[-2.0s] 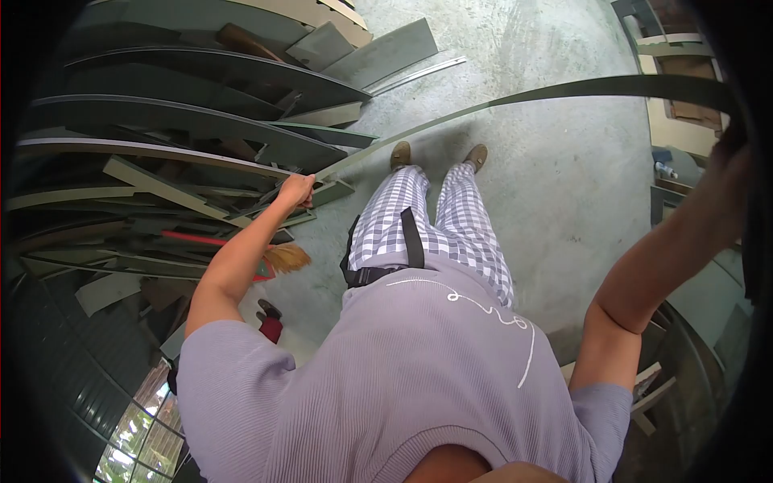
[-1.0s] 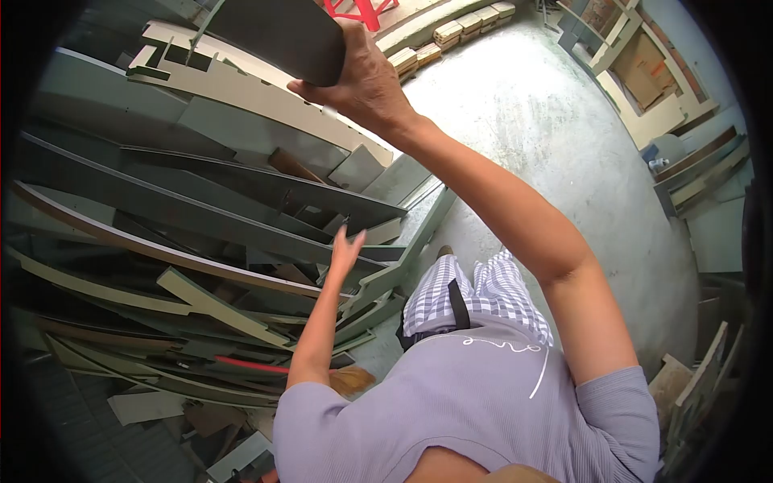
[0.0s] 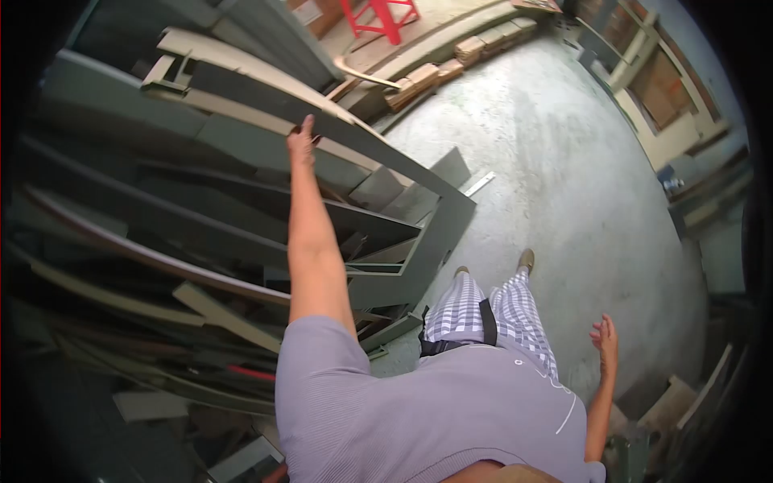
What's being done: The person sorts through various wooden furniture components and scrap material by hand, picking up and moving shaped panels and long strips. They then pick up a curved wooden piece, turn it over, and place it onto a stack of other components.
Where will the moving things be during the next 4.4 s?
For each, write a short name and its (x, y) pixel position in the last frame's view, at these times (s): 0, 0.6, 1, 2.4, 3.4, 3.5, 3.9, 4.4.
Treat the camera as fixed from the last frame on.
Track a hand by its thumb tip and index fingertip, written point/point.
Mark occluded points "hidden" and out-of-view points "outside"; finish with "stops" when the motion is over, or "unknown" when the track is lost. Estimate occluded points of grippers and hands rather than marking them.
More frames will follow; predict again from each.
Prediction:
large dark grey U-shaped panel: (386, 156) (399, 174) stops
beige F-shaped panel with green edges: (632, 58) (632, 58) (632, 58) (632, 58) (652, 5) stops
left hand: (310, 116)/(309, 121) (429, 219)/(432, 228) (523, 197)/(518, 201) unknown
right hand: (601, 323)/(602, 316) (557, 377)/(557, 377) (601, 320)/(597, 324) unknown

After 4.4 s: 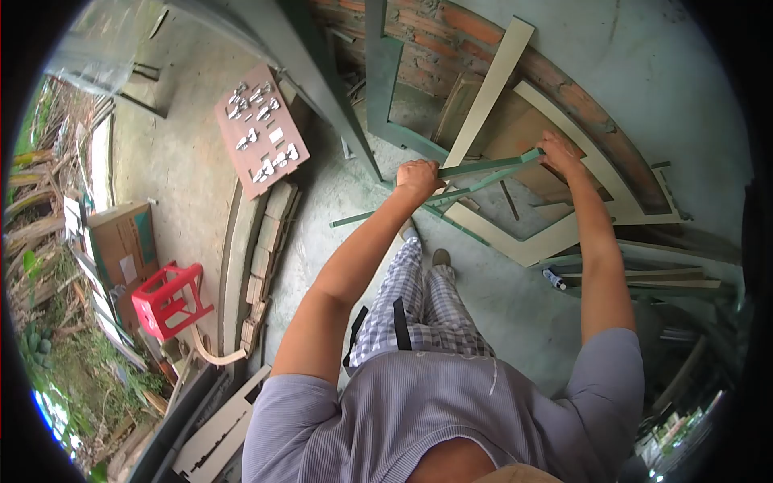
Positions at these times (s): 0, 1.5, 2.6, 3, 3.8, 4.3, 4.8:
beige F-shaped panel with green edges: (495, 173) (347, 313) (348, 372) (301, 390) (269, 385) (264, 385) (269, 398)
left hand: (444, 187)/(430, 172) (290, 446)/(283, 439) (307, 460)/(302, 454) (278, 465)/(275, 462) (265, 454)/(259, 451) (262, 451)/(258, 449) (270, 451)/(265, 449)
right hand: (545, 160)/(544, 150) (314, 436)/(306, 435) (320, 472)/(316, 471) (283, 476)/(280, 474) (253, 444)/(248, 441) (246, 443)/(242, 440) (255, 449)/(253, 445)

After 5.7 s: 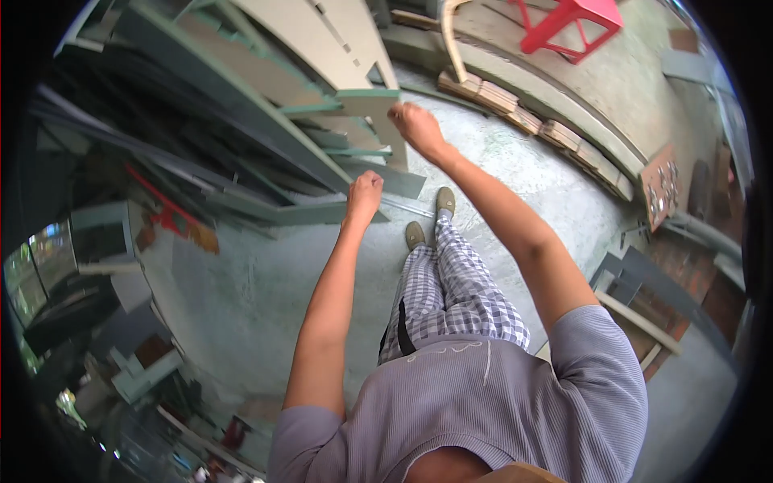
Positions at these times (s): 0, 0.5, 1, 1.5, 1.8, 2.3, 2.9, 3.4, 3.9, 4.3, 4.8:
tall dark grey strip with thin green foot: (707, 235) (707, 235) (707, 235) (707, 235) (707, 235) (707, 235) hidden hidden (721, 314) (717, 329) (725, 365)
left hand: (385, 177)/(380, 178) (640, 103)/(613, 111) (710, 309)/(698, 298) (696, 345)/(689, 336) (699, 340)/(696, 336) unknown
right hand: (392, 118)/(392, 111) (627, 112)/(619, 122) (706, 319)/(699, 316) (692, 346)/(690, 343) (700, 347)/(699, 345) unknown

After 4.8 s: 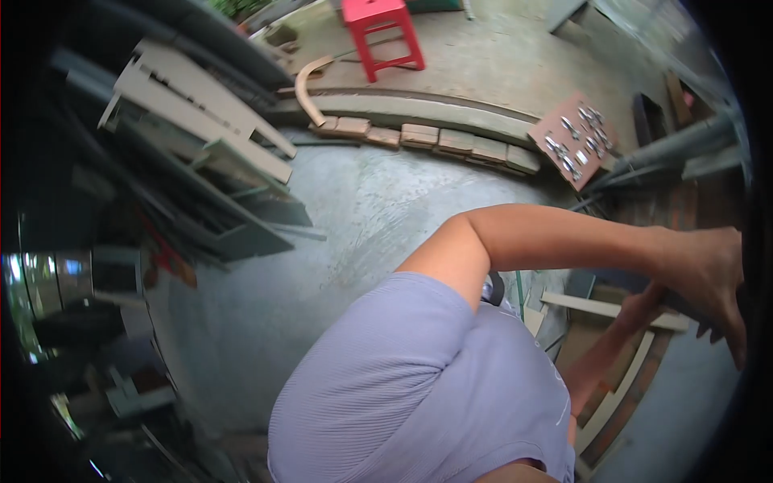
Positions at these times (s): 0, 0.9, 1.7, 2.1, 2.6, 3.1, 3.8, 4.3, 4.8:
tall dark grey strip with thin green foot: (700, 308) outside (101, 356) (106, 375) (89, 330) (105, 278) (110, 251) (100, 237) (92, 196)
left hand: (727, 355)/(721, 328) outside (99, 376)/(101, 373) (93, 380)/(95, 378) (84, 340)/(87, 339) (78, 310)/(81, 302) (76, 278)/(84, 272) (77, 255)/(86, 250) (78, 220)/(88, 217)
right hand: (647, 273)/(666, 270) (463, 345)/(502, 323) (186, 335)/(192, 320) (151, 359)/(153, 349) (113, 326)/(114, 319) (99, 303)/(103, 303) (98, 276)/(102, 274) (165, 288)/(171, 284) (115, 246)/(118, 246)

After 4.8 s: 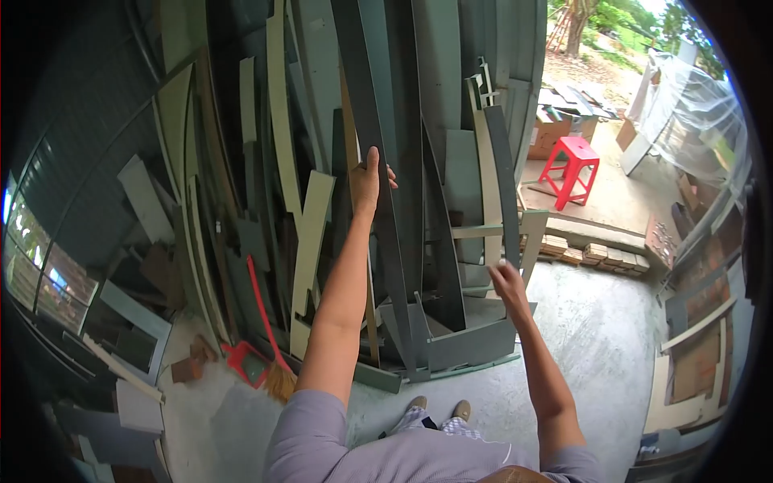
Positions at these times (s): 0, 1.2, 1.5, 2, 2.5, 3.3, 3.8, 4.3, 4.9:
tall dark grey strip with thin green foot: (372, 151) (358, 179) (351, 212) stops
left hand: (373, 148)/(387, 171) (353, 146)/(350, 157) (369, 197)/(363, 198) (420, 396)/(414, 395) (548, 422)/(541, 420) (669, 401)/(662, 401) (650, 419)/(643, 420) unknown
right hand: (492, 272)/(492, 276) (426, 196)/(427, 197) (463, 218)/(464, 214) (628, 314)/(625, 314) (680, 406)/(677, 405) (668, 457)/(667, 456) unknown

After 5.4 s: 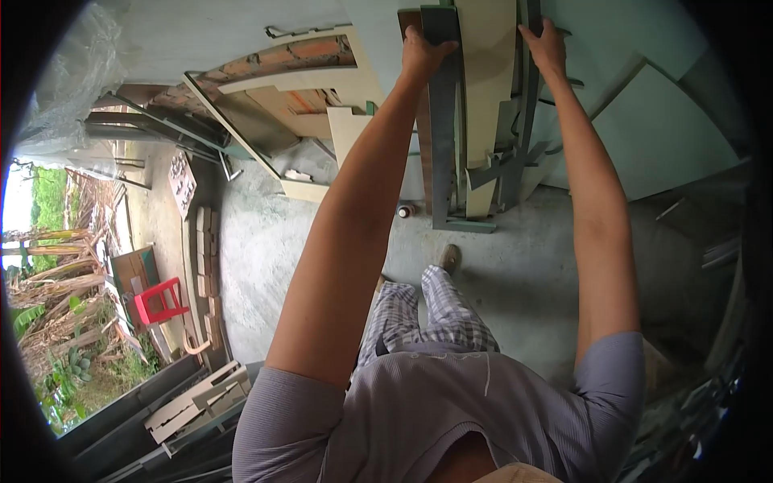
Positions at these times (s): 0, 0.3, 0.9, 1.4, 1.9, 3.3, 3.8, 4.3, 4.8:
short dark grey L-shaped strip with green edges: (442, 121) (444, 123) (436, 190) (414, 337) (400, 376) outside outside outside outside
long dark grey notched strip: (531, 66) (530, 67) (567, 84) (621, 163) (615, 216) (246, 398) (227, 408) (231, 431) (245, 458)
left hand: (458, 45)/(424, 27) (459, 51)/(433, 46) (465, 178)/(453, 158) (454, 358)/(457, 322) (433, 398)/(431, 379) outside outside outside outside
right hand: (518, 25)/(541, 18) (524, 28)/(550, 21) (544, 86)/(566, 76) (586, 198)/(577, 196) (513, 324)/(512, 316) outside/(240, 480) (222, 471)/(223, 469) (227, 480)/(228, 480) outside

